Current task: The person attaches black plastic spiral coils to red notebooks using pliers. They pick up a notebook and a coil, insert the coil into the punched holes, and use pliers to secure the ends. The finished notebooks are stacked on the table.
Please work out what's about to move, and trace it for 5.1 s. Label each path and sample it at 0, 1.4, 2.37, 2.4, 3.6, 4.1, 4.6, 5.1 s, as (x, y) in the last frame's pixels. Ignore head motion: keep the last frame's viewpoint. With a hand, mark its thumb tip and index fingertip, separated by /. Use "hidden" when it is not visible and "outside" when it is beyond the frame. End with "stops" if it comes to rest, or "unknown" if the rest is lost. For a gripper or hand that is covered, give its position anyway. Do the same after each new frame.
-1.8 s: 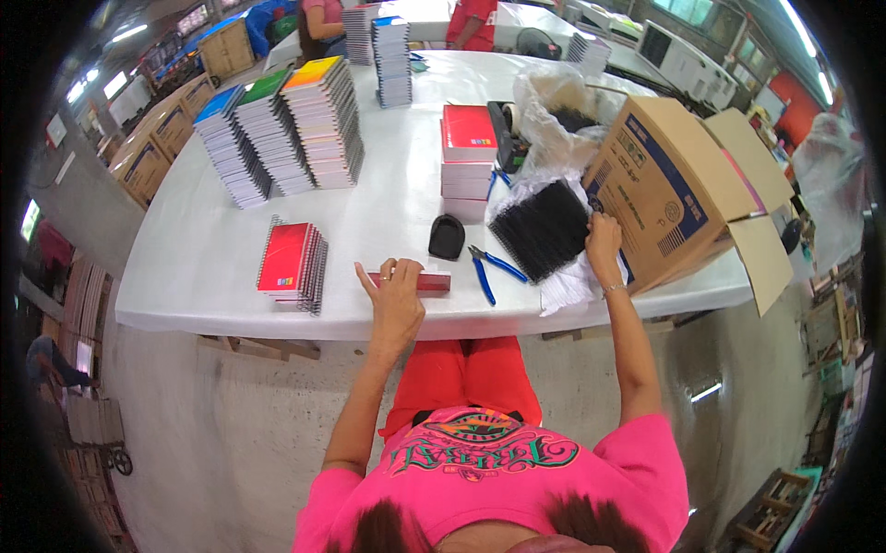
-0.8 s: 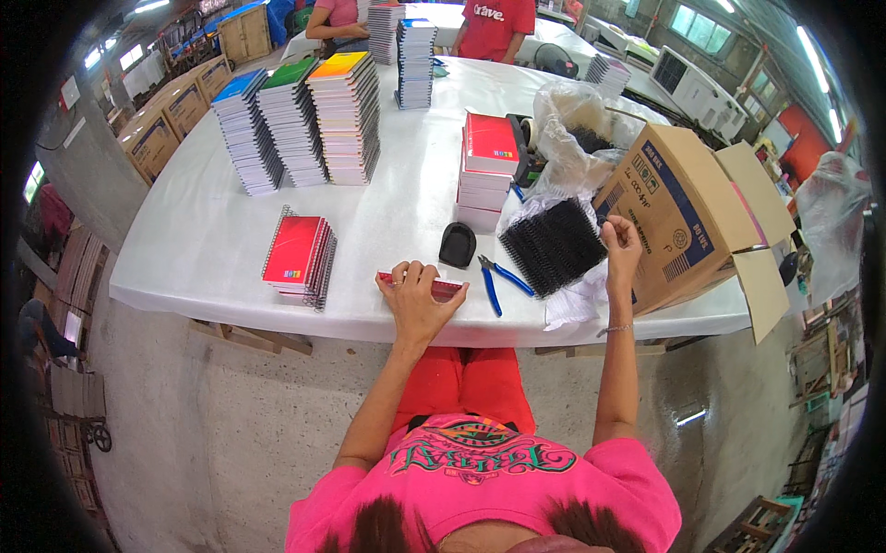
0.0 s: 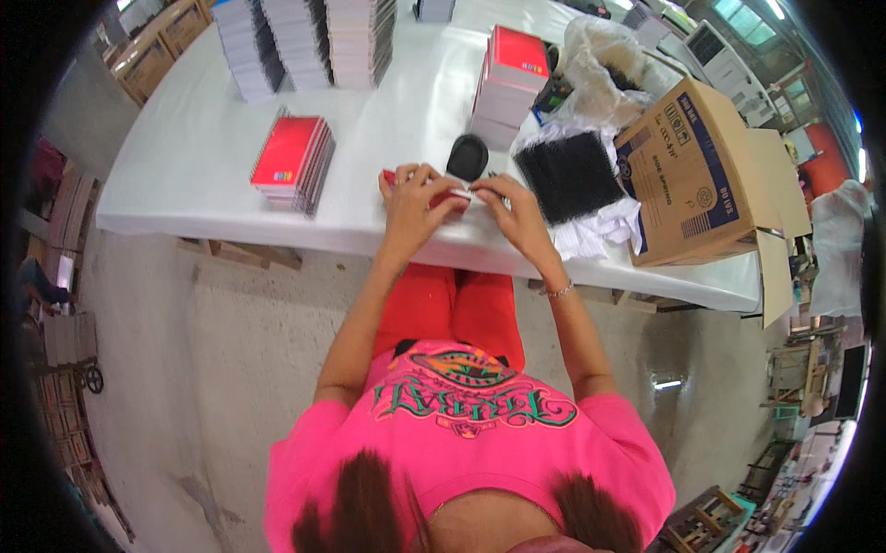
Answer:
black rounded rubber pad: (467, 158) (467, 158) (467, 158) (467, 158) (471, 159) (463, 175) (471, 199) (464, 187)
black spiral coil: (482, 194) (480, 191) (478, 187) (478, 188) (479, 213) (478, 222) (471, 219) (465, 211)
left hand: (463, 203)/(455, 190) (463, 199)/(457, 187) (446, 187)/(459, 168) (444, 187)/(457, 167) (415, 198)/(392, 169) (427, 203)/(390, 148) (433, 203)/(388, 138) (436, 203)/(399, 143)
right hand: (482, 193)/(477, 186) (482, 197)/(481, 190) (469, 189)/(474, 180) (469, 189)/(474, 180) (475, 192)/(479, 163) (458, 200)/(474, 180) (485, 207)/(493, 204) (479, 187)/(480, 185)

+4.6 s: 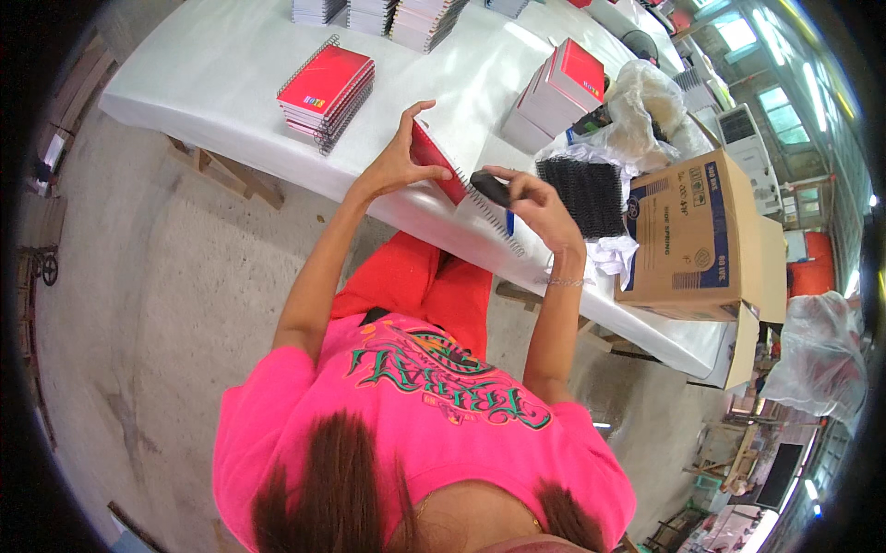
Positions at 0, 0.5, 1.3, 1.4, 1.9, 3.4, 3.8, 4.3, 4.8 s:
red notebook: (436, 162) (445, 165) (453, 173) (455, 175) (464, 174) (460, 168) (462, 168) stops
blue-handled pliers: (509, 218) (509, 218) (509, 218) (509, 218) (509, 218) (515, 193) (546, 197) (481, 201) (437, 188)
black rounded rubber pad: (493, 188) (489, 175) (484, 166) (506, 163) (490, 146) stops
black spiral coil: (483, 207) (480, 198) (477, 189) (476, 185) (472, 158) stops
left hand: (453, 180)/(430, 102) (455, 181)/(439, 111) (461, 186)/(451, 121) (462, 186)/(452, 121) (465, 182)/(456, 121) (429, 155)/(427, 143) (433, 156)/(427, 152) (438, 159)/(435, 150) (432, 159)/(437, 148)
right hand: (503, 200)/(510, 200) (504, 180)/(504, 179) (494, 175)/(496, 175) (495, 167)/(507, 168) (486, 156)/(497, 158) (498, 203)/(532, 187) (533, 201)/(550, 189) (468, 216)/(487, 183) (427, 211)/(452, 171)

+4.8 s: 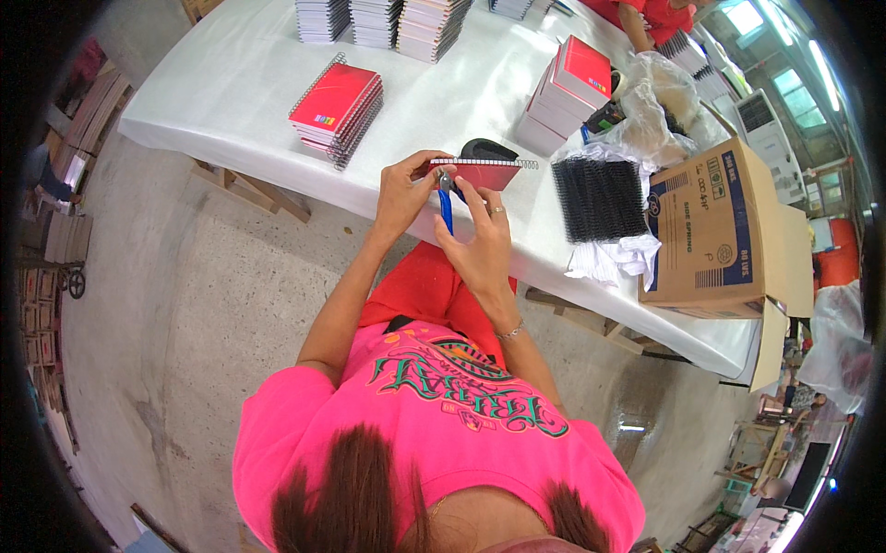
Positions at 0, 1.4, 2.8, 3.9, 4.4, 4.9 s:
red notebook: (476, 174) (373, 67) (340, 101) (336, 93) stops
red notebook: (587, 66) (587, 66) (587, 66) (615, 74) (540, 158) (472, 185)
blue-handled pliers: (447, 198) (524, 191) (526, 191) (530, 198) stops
black rounded rubber pad: (489, 151) (489, 151) (489, 151) (509, 150) (501, 149) (495, 149)
black spiral coil: (483, 162) (372, 31) hidden (316, 84) stops
left hand: (443, 169)/(448, 157) (332, 61)/(337, 44) (375, 68)/(385, 80) (496, 156)/(500, 132) (509, 144)/(513, 135) (476, 192)/(475, 174)
right hand: (441, 221)/(462, 179) (518, 200)/(531, 180) (519, 200)/(530, 181) (608, 89)/(611, 88) (598, 192)/(606, 182) (637, 218)/(641, 216)

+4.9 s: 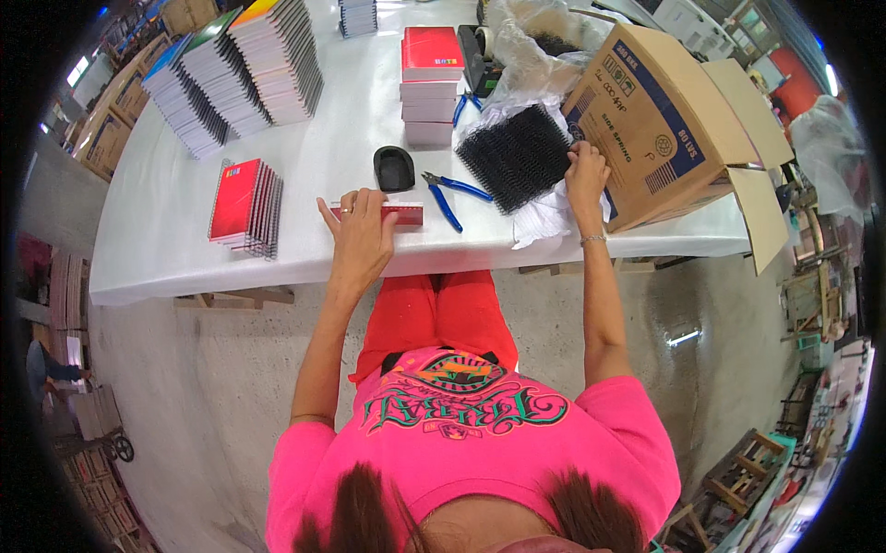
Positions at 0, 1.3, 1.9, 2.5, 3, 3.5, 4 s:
red notebook: (383, 214) (391, 211) (388, 211) (388, 206) (361, 219) stops
black rounded rubber pad: (393, 169) (393, 169) (393, 169) (393, 169) (401, 165) (413, 191) (406, 192)
black spiral coil: hidden (453, 203) (438, 199) (433, 192) (424, 226) (432, 229) (422, 227)
left hand: (395, 216)/(386, 201) (427, 214)/(398, 199) (420, 210)/(396, 196) (393, 204)/(362, 187) (374, 223)/(336, 195) (378, 226)/(338, 194) (384, 228)/(339, 186)
right hand: (571, 154)/(573, 150) (438, 210)/(439, 191) (430, 201)/(433, 196) (420, 198)/(424, 192) (411, 188)/(403, 164) (413, 187)/(412, 197) (415, 201)/(417, 207)

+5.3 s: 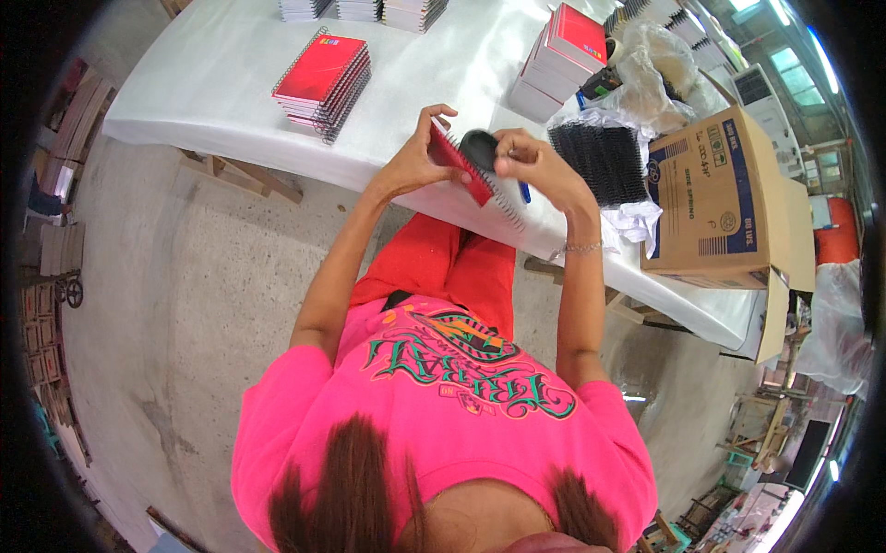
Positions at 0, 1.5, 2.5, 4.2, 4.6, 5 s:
red notebook: (460, 163) (474, 146) (474, 145) (319, 65) stops
blue-handled pliers: (525, 188) (543, 161) (445, 167) (524, 143) stops
black rounded rubber pad: (480, 149) (470, 119) stops
black spiral coil: (480, 177) (485, 132) (482, 134) (296, 53) stops
left hand: (468, 183)/(451, 112) (437, 131)/(434, 131) (432, 148)/(442, 134) (281, 72)/(269, 81) (284, 74)/(279, 81) (283, 74)/(269, 73)
right hand: (490, 159)/(498, 156) (523, 174)/(552, 153) (431, 205)/(451, 161) (533, 142)/(544, 125) (593, 85)/(602, 76) (587, 44)/(595, 47)

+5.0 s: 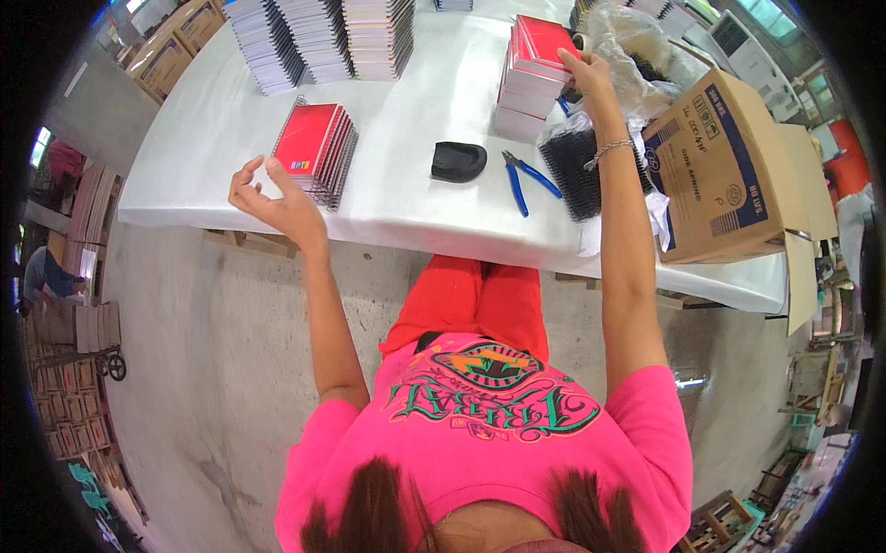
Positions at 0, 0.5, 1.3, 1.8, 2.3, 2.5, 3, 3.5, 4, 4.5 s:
red notebook: (547, 41) (465, 133) (461, 201) (461, 203) (461, 202) (460, 201) (465, 201) (463, 199) (461, 199) (445, 206)
black spiral coil: hidden hidden hidden (651, 161) (641, 172) (564, 225) (518, 207) (506, 200) (501, 191) (492, 194)
left hand: (275, 156)/(262, 156) (457, 145)/(454, 125) (500, 214)/(455, 187) (497, 207)/(461, 187) (497, 208)/(464, 191) (492, 209)/(463, 190) (492, 211)/(472, 190) (499, 208)/(472, 189) (465, 194)/(453, 168) (451, 199)/(422, 180)
right hand: (556, 49)/(566, 50) (522, 158)/(533, 134) (631, 178)/(640, 175) (647, 168)/(653, 162) (644, 171)/(637, 162) (559, 189)/(557, 175) (509, 209)/(508, 197) (504, 201)/(509, 193) (496, 191)/(501, 185) (491, 174)/(486, 174)

